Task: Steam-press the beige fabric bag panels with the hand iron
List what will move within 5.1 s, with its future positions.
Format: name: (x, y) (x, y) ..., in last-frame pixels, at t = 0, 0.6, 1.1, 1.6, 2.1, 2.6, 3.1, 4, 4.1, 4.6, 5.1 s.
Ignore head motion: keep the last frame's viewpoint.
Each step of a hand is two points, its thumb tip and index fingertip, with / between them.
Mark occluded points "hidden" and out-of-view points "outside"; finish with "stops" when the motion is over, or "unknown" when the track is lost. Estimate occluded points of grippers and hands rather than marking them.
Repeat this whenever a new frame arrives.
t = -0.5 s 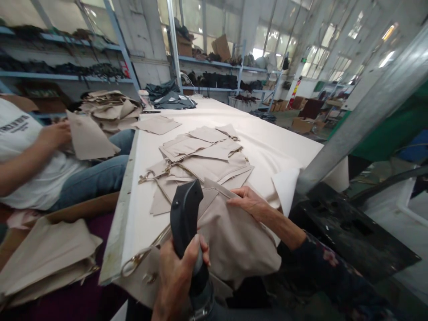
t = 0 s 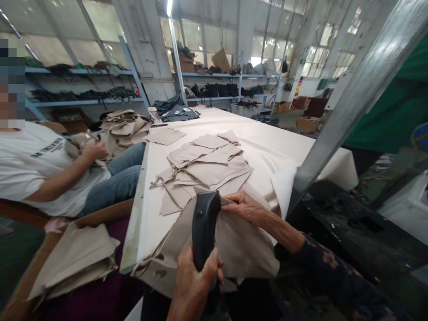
black hand iron with hose: (205, 232) (197, 238) (201, 226) (165, 250) outside (140, 290) (186, 230) (194, 206) (198, 199) (200, 190) (197, 191)
beige fabric bag panel with zipper: (224, 239) (223, 241) (228, 240) (227, 246) (234, 204) (224, 218) (225, 217) (220, 217) (222, 216) (220, 208) (220, 208)
left hand: (218, 244)/(218, 259) (213, 252)/(212, 268) (214, 236)/(211, 251) (186, 254)/(185, 270) outside (172, 303)/outside (205, 241)/(206, 260) (208, 211)/(208, 222) (211, 204)/(210, 214) (211, 193)/(211, 202) (210, 193)/(211, 202)
right hand: (223, 210)/(221, 214) (222, 209)/(215, 209) (227, 214)/(222, 218) (235, 212)/(237, 218) (250, 134)/(242, 131) (258, 212)/(261, 223) (253, 188)/(253, 185) (215, 183)/(218, 171) (215, 186)/(218, 172) (216, 183)/(218, 170) (220, 180)/(218, 170)

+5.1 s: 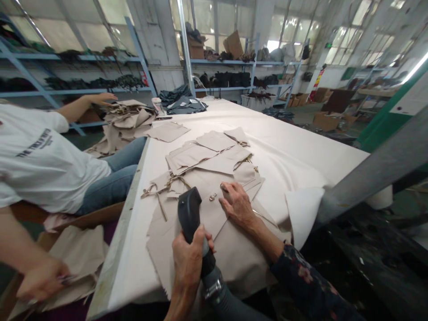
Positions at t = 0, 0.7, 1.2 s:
black hand iron with hose: (190, 219) (151, 282) (137, 318)
beige fabric bag panel with zipper: (219, 239) (217, 260) (217, 264)
left hand: (206, 224)/(207, 235) (174, 287)/(178, 304) outside
right hand: (222, 198)/(221, 185) (230, 211)/(240, 197) (230, 226)/(241, 220)

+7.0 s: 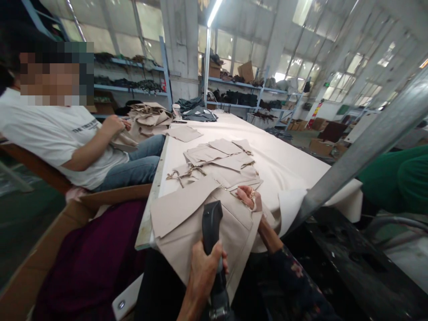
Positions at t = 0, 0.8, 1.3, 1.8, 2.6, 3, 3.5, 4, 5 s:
black hand iron with hose: (211, 230) (214, 214) (211, 208) (205, 208) (212, 225) (213, 225) (220, 222) (215, 231) (224, 222)
left hand: (223, 238)/(222, 251) (226, 220)/(224, 227) (221, 212)/(220, 222) (216, 213)/(217, 223) (225, 233)/(225, 241) (225, 231)/(224, 236) (232, 230)/(231, 239) (230, 241)/(228, 248) (236, 230)/(235, 240)

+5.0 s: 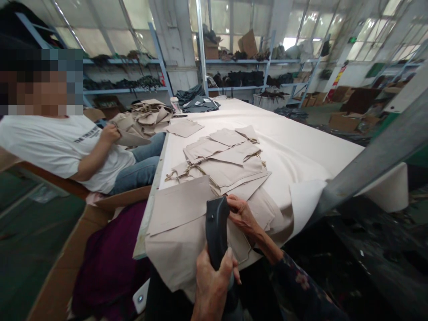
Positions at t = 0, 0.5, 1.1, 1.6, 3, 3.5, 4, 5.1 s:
black hand iron with hose: (217, 234) (199, 218) (174, 222) (159, 270) hidden hidden hidden (169, 271)
beige fabric bag panel with zipper: (195, 232) (191, 230) (206, 226) (213, 226) (116, 246) stops
beige fabric bag panel with zipper: hidden hidden hidden hidden (187, 191) (231, 207) (206, 199) (201, 200)
left hand: (232, 245)/(231, 256) (216, 227)/(217, 233) (193, 227)/(195, 232) (178, 280)/(184, 289) unknown
right hand: (223, 210)/(218, 212) (222, 210)/(214, 205) (223, 210)/(219, 208) (221, 206)/(222, 207) (165, 202)/(161, 198) (219, 181)/(219, 182) (193, 227)/(193, 226) (212, 233)/(203, 223)

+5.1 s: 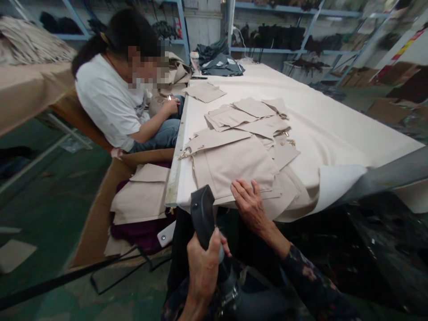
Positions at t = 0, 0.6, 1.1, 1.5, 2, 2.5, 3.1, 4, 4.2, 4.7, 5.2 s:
black hand iron with hose: (203, 219) (209, 221) (191, 205) (194, 197) (196, 196) (189, 205) (199, 222) (180, 231) (181, 232) (173, 245) (168, 254)
beige fabric bag panel with zipper: (231, 165) (233, 165) (228, 166) (229, 171) (242, 209) (244, 220) (247, 235) (255, 212) (262, 158) (216, 174) (205, 167)
left hand: (219, 227)/(223, 241) (223, 227)/(227, 241) (207, 210)/(211, 223) (209, 202)/(212, 213) (214, 203)/(214, 213) (208, 213)/(212, 225) (219, 236)/(218, 241) (205, 242)/(209, 252) (203, 242)/(207, 251) (192, 249)/(199, 263) (185, 255)/(193, 266)
right hand: (237, 198)/(229, 187) (237, 198)/(229, 189) (221, 152)/(215, 151) (215, 146)/(214, 152) (218, 161)/(220, 168) (225, 170)/(229, 180) (225, 178)/(237, 185) (249, 152)/(255, 161) (289, 75)/(282, 91) (214, 191)/(208, 186) (202, 193)/(199, 191)

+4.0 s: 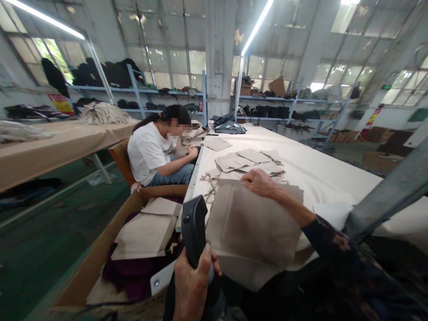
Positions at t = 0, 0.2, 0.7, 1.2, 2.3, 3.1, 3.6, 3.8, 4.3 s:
black hand iron with hose: (195, 233) (195, 236) (185, 252) (177, 265) (192, 235) (177, 247) (183, 250) (188, 243) (185, 232)
beige fabric bag panel with zipper: (251, 227) (254, 186) (223, 197) (214, 196) (216, 196) (214, 196) (214, 196) (214, 195) (216, 193)
left hand: (212, 242)/(214, 256) (210, 244)/(212, 257) (199, 256)/(203, 275) (192, 266)/(196, 284) (204, 239)/(206, 252) (191, 251)/(195, 265) (197, 255)/(199, 270) (200, 247)/(201, 262) (198, 234)/(201, 246)
right hand: (246, 182)/(250, 188) (263, 142)/(262, 148) (220, 213)/(215, 209) (208, 218)/(206, 217) (210, 220)/(205, 218) (207, 224)/(197, 221) (211, 225)/(208, 216) (213, 226)/(211, 219) (208, 220)/(210, 213)

